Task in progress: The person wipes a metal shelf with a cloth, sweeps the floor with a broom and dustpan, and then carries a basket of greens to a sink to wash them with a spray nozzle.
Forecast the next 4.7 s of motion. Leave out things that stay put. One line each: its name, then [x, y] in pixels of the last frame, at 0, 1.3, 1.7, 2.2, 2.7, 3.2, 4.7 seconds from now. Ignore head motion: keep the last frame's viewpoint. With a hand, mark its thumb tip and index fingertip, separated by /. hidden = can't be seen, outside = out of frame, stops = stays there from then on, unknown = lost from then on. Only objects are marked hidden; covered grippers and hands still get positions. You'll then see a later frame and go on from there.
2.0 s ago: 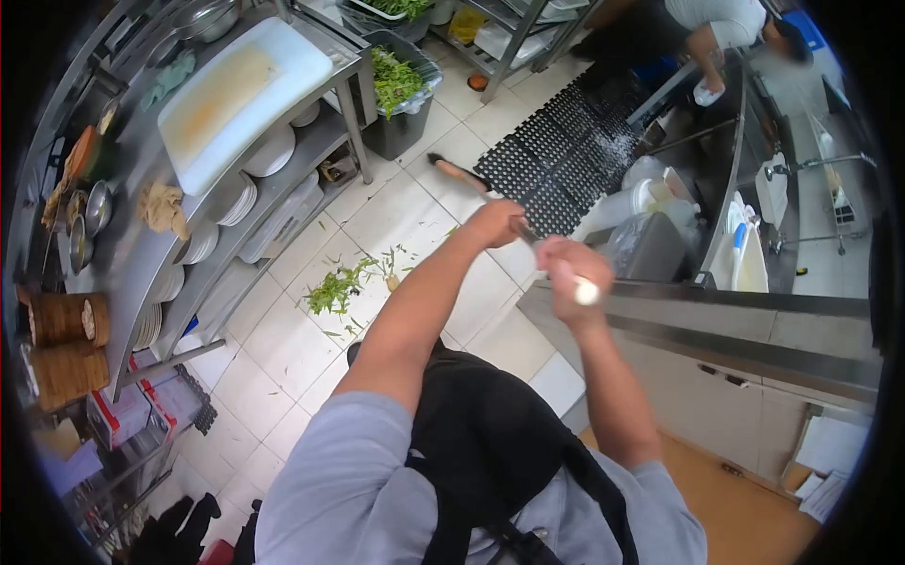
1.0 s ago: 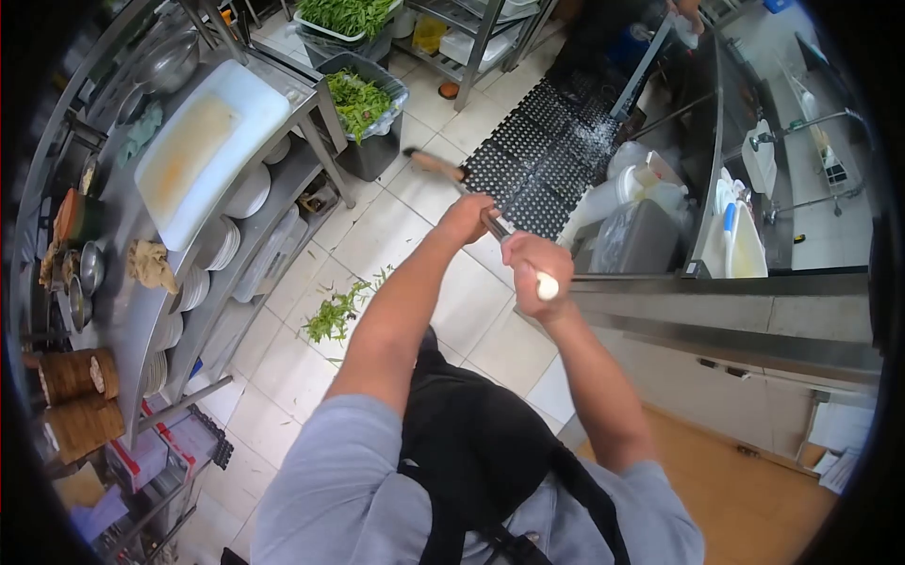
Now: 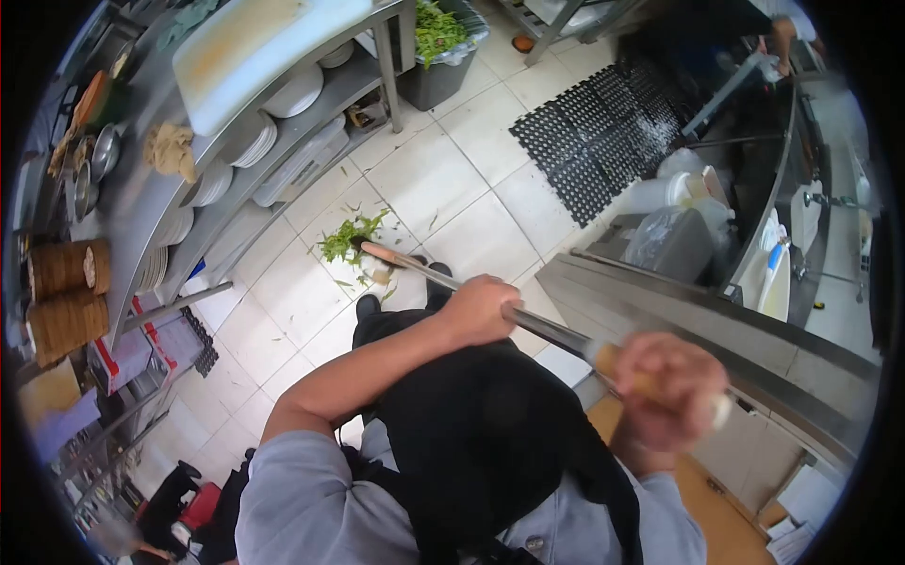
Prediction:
broom with metal pole and wooden head: [520, 316] [317, 387] [212, 431] [203, 438] [173, 454] [192, 429] [283, 482]
pile of green vegetable scraps: [351, 237] [280, 308] [268, 360] [268, 360] [273, 325] [343, 277] [343, 277]
left hand: [516, 311]/[510, 310] [376, 334]/[366, 336] [248, 377]/[245, 374] [211, 413]/[217, 419] [204, 406]/[202, 401] [204, 399]/[205, 399] [298, 420]/[295, 420]
right hand: [704, 395]/[670, 397] [310, 564]/[332, 545] [200, 542]/[205, 538] [193, 452]/[193, 449] [129, 511]/[138, 506] [177, 450]/[181, 450] outside/[294, 564]

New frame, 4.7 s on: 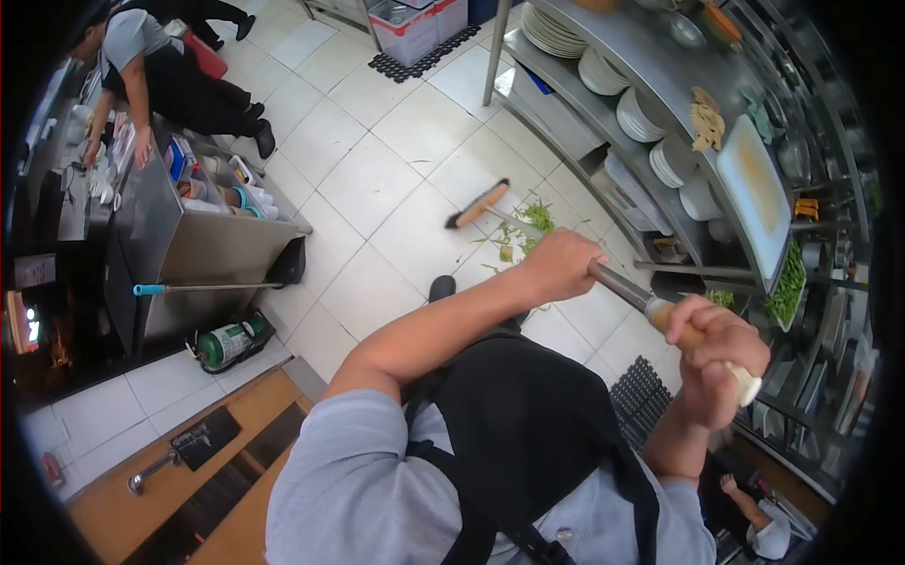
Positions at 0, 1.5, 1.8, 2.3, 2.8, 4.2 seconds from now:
broom with metal pole and wooden head: [602, 274] [603, 203] [658, 256] [514, 198] [496, 141] [665, 416]
black dustpan with long blue-tipped handle: [226, 287] [226, 287] [226, 287] [226, 287] [219, 285] [456, 231]
left hand: [587, 266]/[589, 263] [578, 205]/[575, 202] [631, 256]/[629, 249] [314, 287]/[310, 289] [151, 279]/[149, 290] [498, 223]/[482, 230]
right hand: [705, 357]/[688, 355] [670, 217]/[656, 219] [734, 273]/[727, 279] [514, 161]/[522, 175] [513, 93]/[517, 119] [703, 412]/[683, 414]

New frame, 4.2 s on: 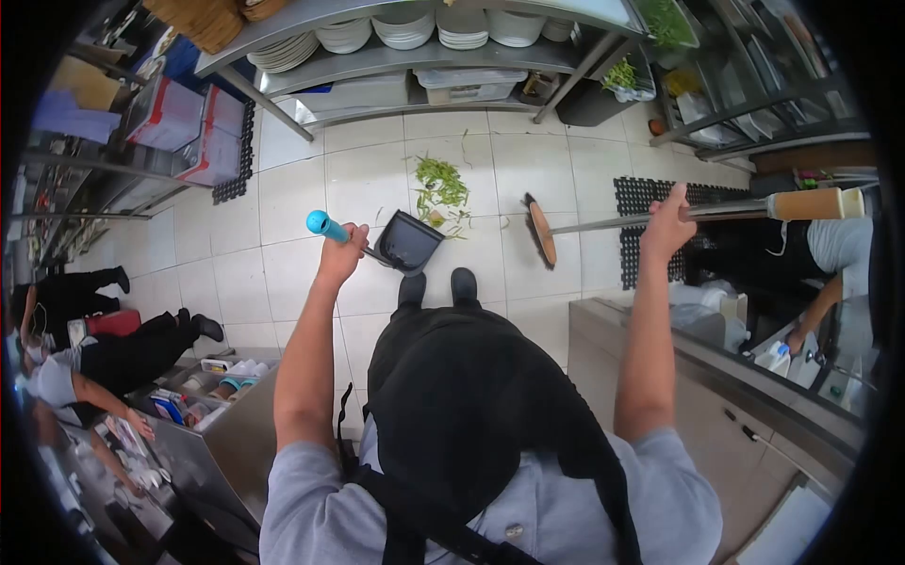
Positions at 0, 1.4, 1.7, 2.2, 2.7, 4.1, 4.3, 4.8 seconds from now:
broom with metal pole and wooden head: [651, 219] [502, 174] [535, 220] [462, 230] [477, 230] [391, 160] [389, 171] [502, 181]
black dustpan with long blue-tipped handle: [371, 251] [355, 197] [348, 222] [368, 243] [357, 242] [350, 234] [347, 235] [338, 243]
pile of green vegetable scraps: [441, 188] [341, 190] [352, 223] [360, 248] [345, 256] [342, 247] [336, 252] [330, 253]
left hand: [365, 226]/[363, 243] [342, 179]/[339, 187] [335, 217]/[329, 221] [359, 245]/[352, 250] [338, 234]/[337, 246] [324, 225]/[325, 232] [323, 230]/[324, 233] [312, 244]/[313, 245]
right hand: [680, 181]/[665, 202] [533, 138]/[522, 163] [567, 191]/[552, 212] [449, 207]/[443, 234] [506, 181]/[500, 215] [367, 161]/[373, 176] [363, 174]/[372, 192] [533, 142]/[525, 158]

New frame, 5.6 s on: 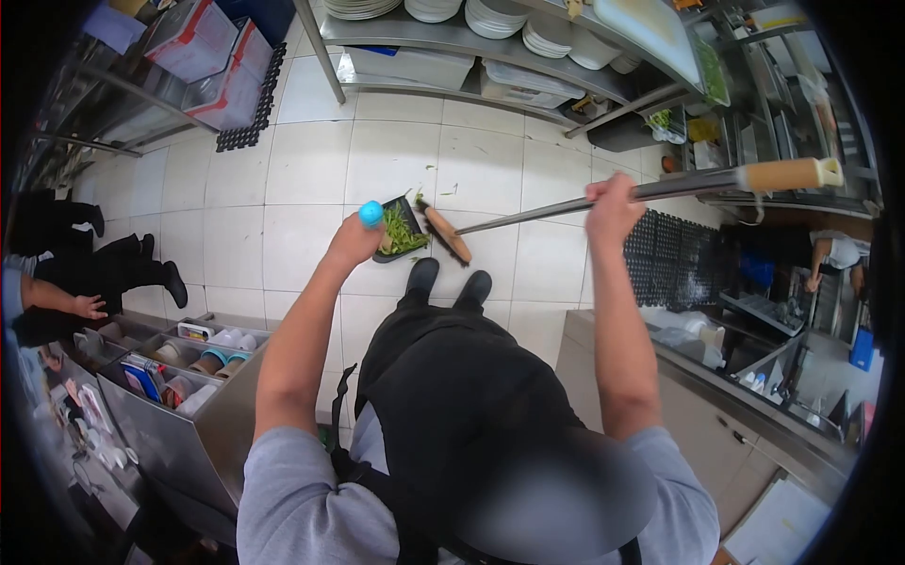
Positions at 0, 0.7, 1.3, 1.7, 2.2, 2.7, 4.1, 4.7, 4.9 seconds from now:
broom with metal pole and wooden head: [585, 203] [515, 144] [521, 120] [441, 155] [577, 252] [515, 292] [631, 412] [680, 397] [688, 375]
black dustpan with long blue-tipped handle: [386, 229] [367, 244] [346, 267] [348, 264] [345, 277] [362, 291] [371, 284] [676, 205] [704, 167]
pile of green vegetable scraps: [400, 233] [389, 239] [371, 251] [361, 265] [363, 273] [377, 298] [421, 295] [694, 241] [739, 202]
left hand: [380, 224]/[375, 226] [359, 241]/[358, 246] [335, 267]/[337, 270] [338, 264]/[338, 270] [341, 284]/[338, 286] [356, 287]/[352, 288] [354, 265]/[348, 271] [664, 155]/[660, 160] [680, 115]/[678, 119]
right hand: [617, 172]/[611, 191] [494, 134]/[492, 152] [497, 105]/[496, 125] [419, 152]/[420, 172] [607, 218]/[598, 245] [500, 273]/[491, 293] [686, 413]/[674, 419] [680, 384]/[675, 391] [681, 365]/[674, 371]

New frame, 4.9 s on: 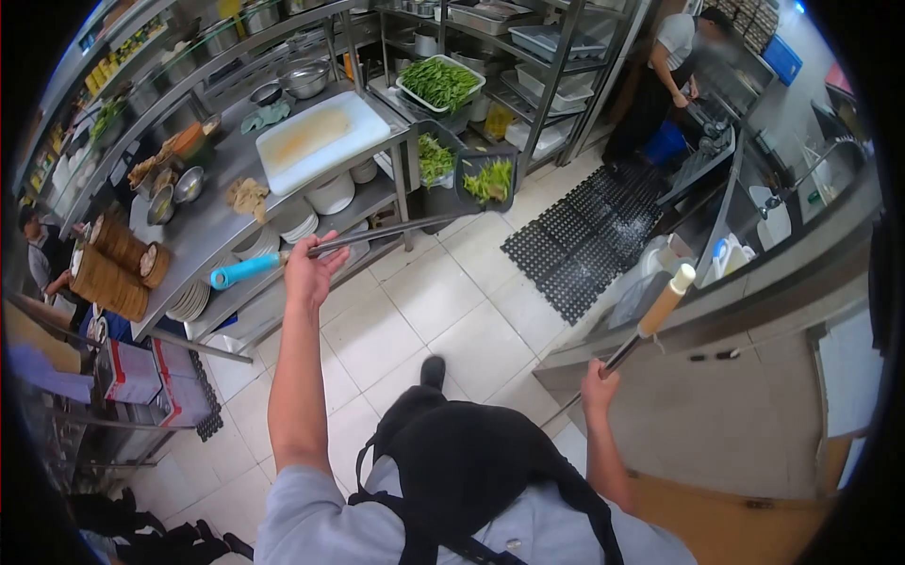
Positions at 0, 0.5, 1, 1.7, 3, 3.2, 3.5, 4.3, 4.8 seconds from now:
broom with metal pole and wooden head: [614, 362] [630, 282] [578, 225] [578, 240] [387, 336] [333, 439] outside outside outside
black dustpan with long blue-tipped handle: [385, 232] [397, 209] [396, 216] [410, 218] [410, 535] outside outside outside outside
pile of green vegetable scraps: [488, 181] [427, 146] [428, 138] hidden hidden hidden hidden hidden hidden
left hand: [312, 240]/[318, 241] [337, 251]/[346, 249] [338, 262]/[345, 260] [346, 262]/[353, 259] [394, 564]/[400, 559] outside outside outside outside
right hand: [596, 361]/[593, 373] [607, 264]/[603, 272] [566, 200]/[564, 212] [565, 211]/[564, 222] [394, 375]/[412, 370] [354, 479]/[369, 470] outside outside outside

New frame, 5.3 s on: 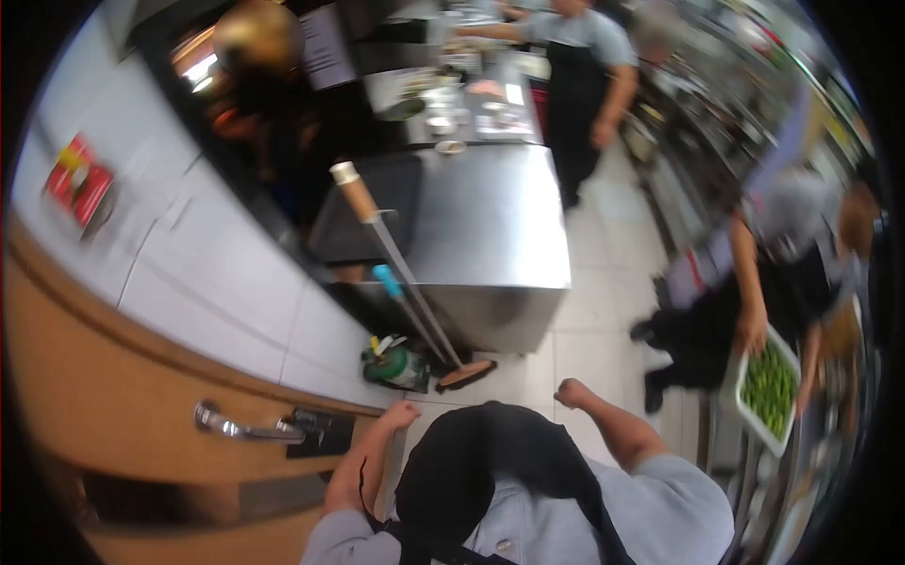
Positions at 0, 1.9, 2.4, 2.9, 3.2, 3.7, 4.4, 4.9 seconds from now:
right hand: [555, 397]/[561, 397] outside outside outside unknown

